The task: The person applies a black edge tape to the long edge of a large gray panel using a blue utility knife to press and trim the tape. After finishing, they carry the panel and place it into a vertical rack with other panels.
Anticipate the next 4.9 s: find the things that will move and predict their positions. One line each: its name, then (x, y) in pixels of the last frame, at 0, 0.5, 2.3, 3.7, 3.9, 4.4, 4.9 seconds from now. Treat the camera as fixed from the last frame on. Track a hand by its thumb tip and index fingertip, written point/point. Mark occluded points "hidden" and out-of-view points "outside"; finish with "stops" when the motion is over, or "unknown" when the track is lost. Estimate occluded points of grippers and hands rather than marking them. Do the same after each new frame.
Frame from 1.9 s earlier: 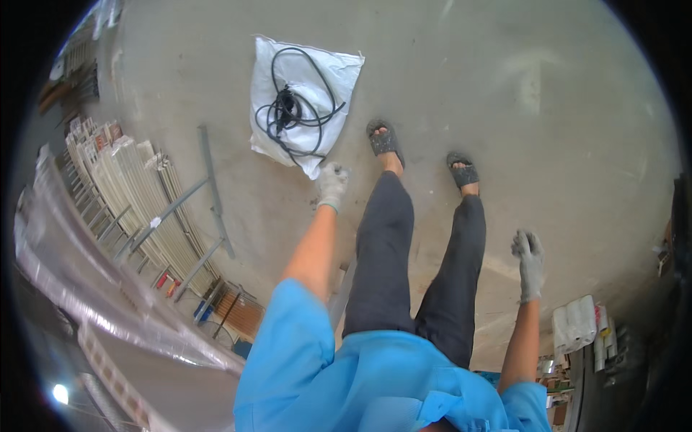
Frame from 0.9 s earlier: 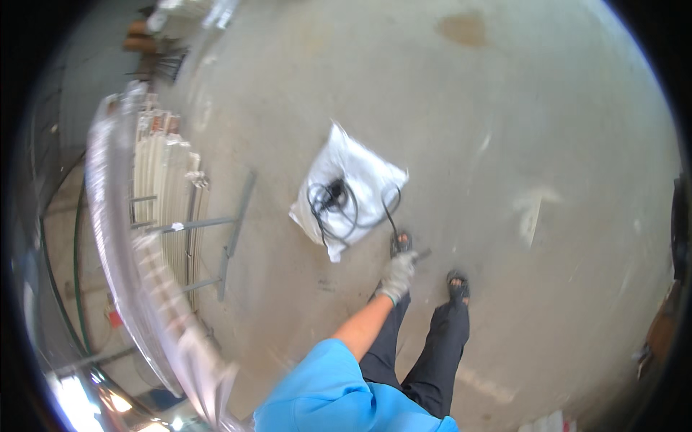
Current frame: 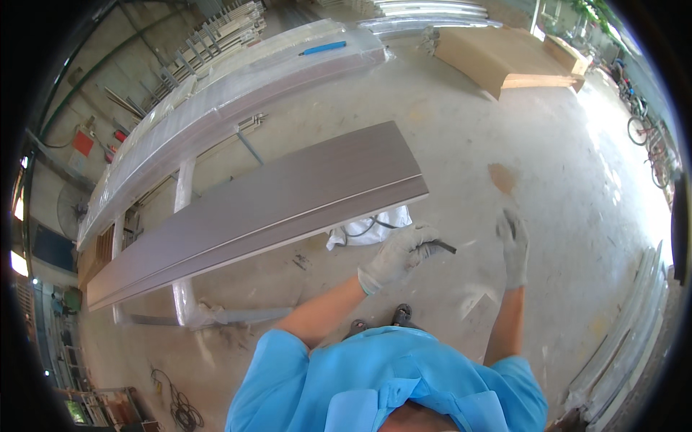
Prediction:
black rubber edge strip: (384, 225) (343, 240) (282, 94) (89, 306) (104, 314) (110, 318) (100, 293)
blue utility knife: (323, 48) (323, 48) hidden (209, 107) (182, 126) (144, 158) (120, 183)
left hand: (434, 252)/(440, 240) (357, 279)/(360, 277) outside unknown
right hand: (504, 223)/(503, 213) (342, 46)/(339, 41) outside (197, 121)/(207, 117) (132, 121)/(144, 110) (52, 282)/(49, 264) (123, 198)/(130, 194)

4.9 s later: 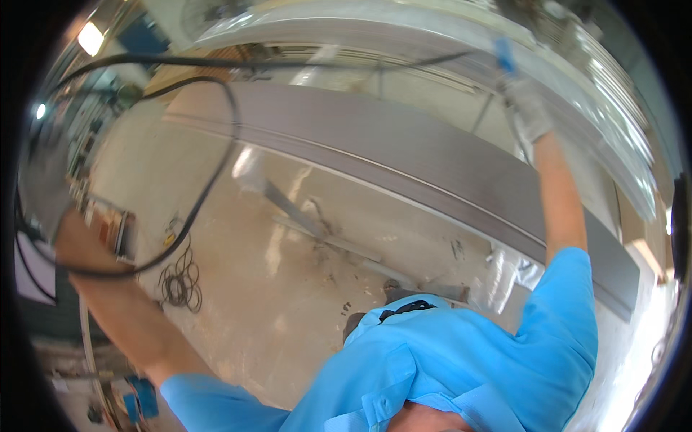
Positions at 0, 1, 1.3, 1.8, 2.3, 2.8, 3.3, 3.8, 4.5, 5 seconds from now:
black rubber edge strip: (232, 119) (192, 126) (190, 111) (178, 124) (181, 123) (182, 126) (177, 121) (165, 125) stops
blue utility knife: (505, 57) (232, 117) (225, 99) (225, 111) (215, 119) (207, 127) (190, 122) (178, 119) stops
right hand: (495, 75)/(495, 79) (213, 134)/(233, 118) (215, 119)/(224, 114) (220, 125)/(225, 121) (215, 125)/(215, 121) (205, 131)/(208, 124) (189, 128)/(192, 119) (178, 122)/(178, 117) stops

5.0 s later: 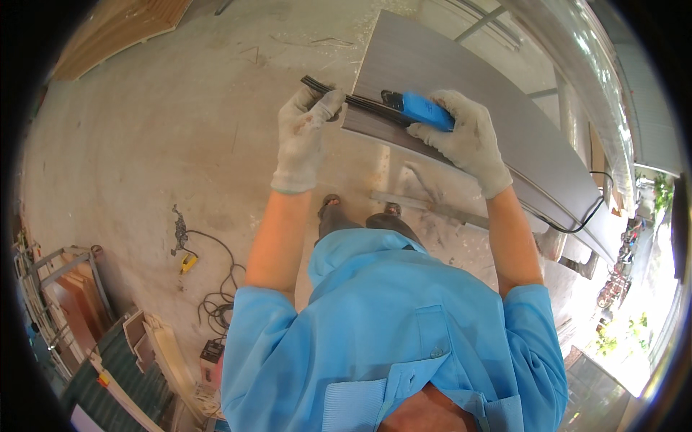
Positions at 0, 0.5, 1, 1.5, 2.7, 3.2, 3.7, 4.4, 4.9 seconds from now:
black rubber edge strip: (524, 205) (523, 206) (547, 223) (548, 220) (464, 162) stops
blue utility knife: (423, 109) (408, 107) (408, 110) (397, 104) (471, 170) (480, 183) (378, 129) (520, 191) (383, 123)
left hand: (335, 93)/(335, 89) (338, 93)/(339, 92) (348, 99)/(348, 92) (353, 105)/(356, 100) (434, 184)/(433, 168) (457, 112)/(461, 63) (428, 50)/(423, 51) (435, 44)/(407, 45) (479, 75)/(454, 60)
right hand: (416, 129)/(425, 106) (414, 120)/(420, 99) (410, 116)/(414, 100) (400, 111)/(404, 95) (463, 206)/(467, 178) (477, 205)/(483, 171) (404, 159)/(401, 141) (516, 207)/(525, 195) (400, 152)/(400, 139)

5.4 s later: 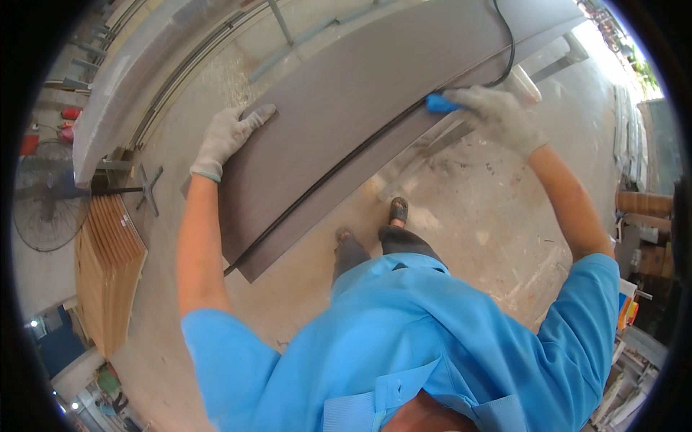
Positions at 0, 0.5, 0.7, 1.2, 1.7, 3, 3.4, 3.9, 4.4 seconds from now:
black rubber edge strip: (384, 130) (384, 130) (384, 130) (384, 130) (399, 76) (470, 105) (468, 88) (480, 89) (461, 76)
blue utility knife: (443, 104) (322, 201) (248, 263) (449, 97) (437, 104) (480, 85) (505, 66) (500, 59) (503, 65)
left hand: (274, 108)/(258, 117) (256, 124)/(247, 121) (251, 121)/(241, 114) (279, 82)/(260, 84) (486, 29)/(461, 16) (520, 54)/(518, 47) (531, 43)/(528, 42) (572, 46)/(570, 46) (546, 36)/(542, 31)
right hand: (460, 114)/(448, 96) (350, 202)/(330, 189) (279, 254)/(274, 246) (457, 119)/(449, 97) (454, 108)/(445, 106) (502, 91)/(490, 79) (516, 76)/(511, 63) (512, 71)/(506, 63) (514, 77)/(504, 66)

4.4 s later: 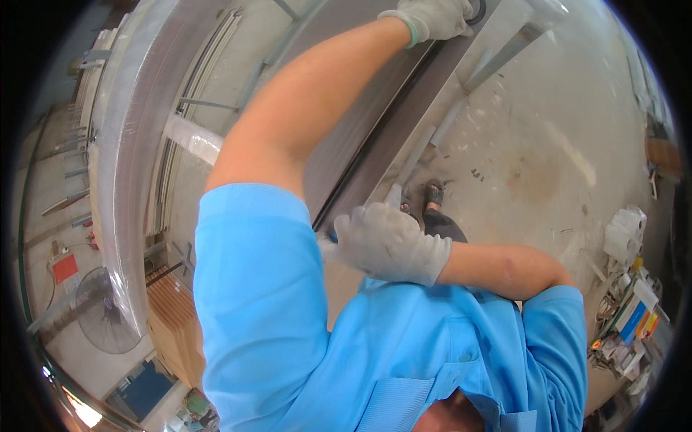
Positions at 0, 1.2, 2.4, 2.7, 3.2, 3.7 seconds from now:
black rubber edge strip: (378, 127) (395, 109) (439, 50) (449, 52) (442, 57) (446, 58)
blue utility knife: (333, 234) (376, 160) (414, 89) (423, 72) (421, 73) hidden
left hand: (464, 29)/(454, 22) (468, 26)/(458, 18) outside outside outside outside
right hand: (350, 248)/(334, 236) (414, 151)/(411, 143) (459, 81)/(447, 77) (460, 81)/(447, 78) (458, 84)/(442, 76) (464, 71)/(454, 68)

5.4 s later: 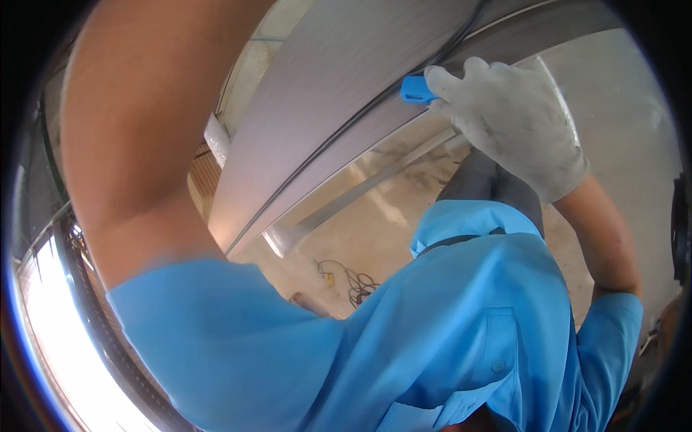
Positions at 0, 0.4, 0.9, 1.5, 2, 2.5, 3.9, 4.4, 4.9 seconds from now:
black rubber edge strip: (362, 111) (362, 111) (362, 111) (428, 65) (449, 42) (474, 52) (436, 61) (391, 94) (446, 61)
blue utility knife: (422, 90) (364, 155) (290, 194) (585, 88) hidden hidden (625, 99) (428, 92) hidden
right hand: (455, 108)/(456, 85) (393, 159)/(377, 141) (313, 193)/(309, 186) (596, 114)/(591, 79) unknown

